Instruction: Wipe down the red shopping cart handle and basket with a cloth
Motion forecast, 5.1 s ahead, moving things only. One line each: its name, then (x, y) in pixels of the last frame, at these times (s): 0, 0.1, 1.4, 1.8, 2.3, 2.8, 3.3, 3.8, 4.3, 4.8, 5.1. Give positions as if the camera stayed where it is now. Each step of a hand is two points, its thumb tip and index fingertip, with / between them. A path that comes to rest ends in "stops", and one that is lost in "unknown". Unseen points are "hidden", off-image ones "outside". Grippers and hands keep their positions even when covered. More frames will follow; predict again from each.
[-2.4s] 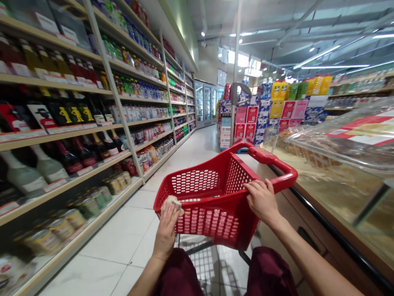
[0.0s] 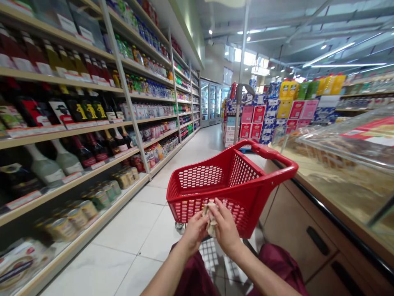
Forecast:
red shopping cart: (223, 192) (223, 192) (223, 192) (223, 192) (220, 188) (219, 188) (223, 188) (224, 187) (226, 189) (232, 191) (232, 193)
off-white cloth: (210, 217) (204, 221) (217, 211) (213, 221) (210, 189) (222, 193) (229, 187) (236, 181) (245, 175) (248, 180) (251, 182)
left hand: (211, 215)/(210, 209) (208, 219)/(207, 214) (218, 216)/(216, 211) (216, 220)/(215, 223) (198, 200)/(199, 194) (193, 208)/(196, 190) (209, 208)/(211, 189) (218, 207)/(220, 189) (220, 204)/(221, 187) (222, 210)/(224, 189) (222, 211)/(224, 191)
right hand: (214, 221)/(207, 208) (208, 236)/(201, 214) (223, 207)/(215, 200) (218, 232)/(209, 212) (210, 204)/(203, 199) (221, 207)/(215, 202) (233, 208)/(226, 203) (255, 200)/(247, 192) (244, 184)/(237, 179) (257, 181)/(249, 172) (255, 184)/(253, 187)

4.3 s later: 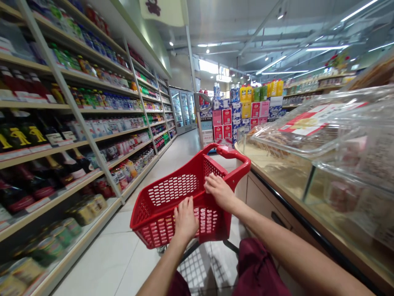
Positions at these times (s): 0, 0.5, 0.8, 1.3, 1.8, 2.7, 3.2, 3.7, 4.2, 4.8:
red shopping cart: (188, 201) (193, 202) (193, 204) (196, 204) (198, 203) (199, 203) (199, 200) (200, 197) (199, 195) (203, 195)
off-white cloth: (211, 180) (214, 185) (217, 186) (234, 171) (228, 177) (214, 188) (215, 186) (195, 203) (197, 203) (216, 204)
left hand: (192, 216)/(192, 197) (194, 221)/(195, 199) (194, 223)/(195, 200) (197, 224)/(198, 200) (201, 224)/(200, 200) (195, 227)/(193, 203) (182, 229)/(181, 207) (188, 238)/(184, 213) (191, 243)/(188, 217) (189, 239)/(188, 217)
right hand: (211, 189)/(204, 185) (222, 184)/(214, 177) (219, 188)/(219, 191) (230, 179)/(227, 174) (227, 185)/(222, 184) (218, 190)/(213, 186) (218, 192)/(210, 187) (198, 205)/(195, 202) (197, 207)/(193, 206) (219, 211)/(212, 210)

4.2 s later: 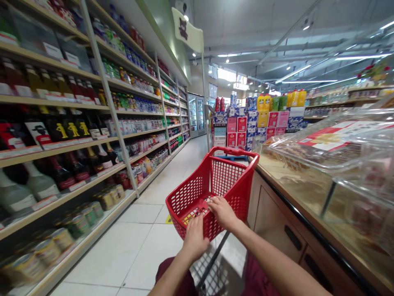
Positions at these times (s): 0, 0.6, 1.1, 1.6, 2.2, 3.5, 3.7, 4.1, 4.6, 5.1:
red shopping cart: (212, 196) (216, 197) (221, 195) (215, 193) (213, 195) (214, 195) (213, 195) (214, 194) stops
off-white cloth: (210, 203) (228, 207) (243, 214) (243, 207) (219, 215) (234, 214) (228, 214) (227, 215) (227, 216) (240, 215)
left hand: (203, 239)/(201, 215) (201, 236)/(200, 215) (209, 238)/(212, 216) (209, 242)/(210, 217) (210, 246)/(212, 220) (205, 233)/(208, 218) (212, 234)/(213, 218) (213, 239)/(215, 218) stops
right hand: (210, 207)/(206, 205) (230, 214)/(224, 212) (248, 227)/(238, 215) (240, 218)/(233, 209) (228, 221)/(221, 212) (234, 218)/(228, 212) (234, 220)/(226, 212) (236, 219)/(228, 211) (236, 220)/(228, 211) (239, 217)/(233, 210)

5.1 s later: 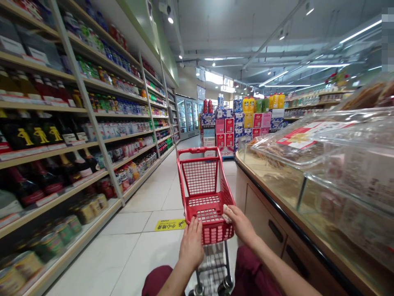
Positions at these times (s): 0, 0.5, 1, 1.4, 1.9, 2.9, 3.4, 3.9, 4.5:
red shopping cart: (205, 197) (206, 196) (207, 197) (207, 196) (208, 195) (207, 189) stops
off-white cloth: (227, 215) (227, 212) (210, 220) (214, 218) (230, 207) (206, 211) (204, 216) (210, 227) (200, 233)
left hand: (199, 244)/(201, 220) (199, 245)/(201, 220) (199, 246)/(201, 220) (197, 246)/(200, 220) (198, 246)/(201, 220) (209, 224)/(209, 218) (206, 212)/(208, 215) (211, 219)/(212, 222) (198, 219)/(204, 226)
right hand: (226, 217)/(220, 211) (227, 216)/(220, 209) (216, 223)/(209, 216) (221, 221)/(213, 214) (234, 217)/(228, 209) (215, 212)/(208, 214) (212, 221)/(205, 212) (216, 230)/(206, 217) (201, 231)/(193, 219)

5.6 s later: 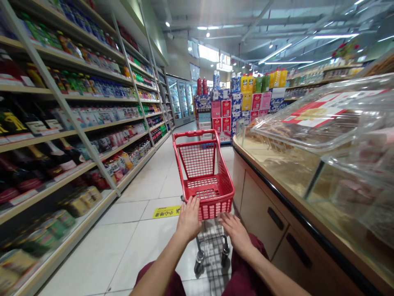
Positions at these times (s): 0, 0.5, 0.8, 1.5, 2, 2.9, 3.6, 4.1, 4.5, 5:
off-white cloth: (223, 218) (234, 204) (230, 209) (220, 205) (222, 205) (210, 211) (226, 202) (212, 207) stops
left hand: (196, 220)/(199, 198) (194, 226)/(196, 200) (193, 229)/(195, 202) (193, 234)/(193, 207) (195, 234)/(195, 207) (197, 235)/(197, 207) stops
right hand: (228, 222)/(217, 217) (242, 216)/(232, 206) (239, 220)/(228, 208) (223, 210)/(214, 200) (225, 212)/(215, 201) (216, 216)/(204, 206) (229, 211)/(219, 198) (221, 217)/(208, 205) (218, 216)/(205, 205) (217, 214)/(206, 203)

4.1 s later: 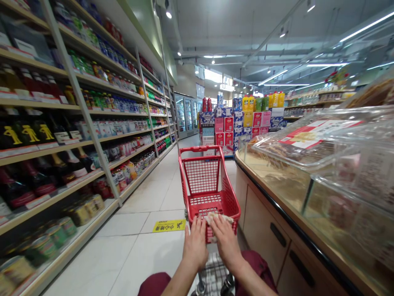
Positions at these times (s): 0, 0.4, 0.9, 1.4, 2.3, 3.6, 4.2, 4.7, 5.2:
off-white cloth: (217, 220) (216, 220) (217, 218) (233, 212) (235, 211) (231, 215) (215, 220) (222, 217) (234, 213)
left hand: (204, 246)/(204, 219) (204, 247)/(204, 219) (204, 247)/(204, 218) (204, 246)/(203, 218) (200, 237)/(200, 216) (203, 242)/(202, 217) stops
right hand: (225, 230)/(213, 217) (222, 229)/(211, 217) (222, 227)/(212, 215) (234, 222)/(226, 210) (239, 216)/(232, 205) (231, 222)/(223, 210) (218, 229)/(207, 218) (226, 228)/(216, 215) (233, 224)/(226, 211)

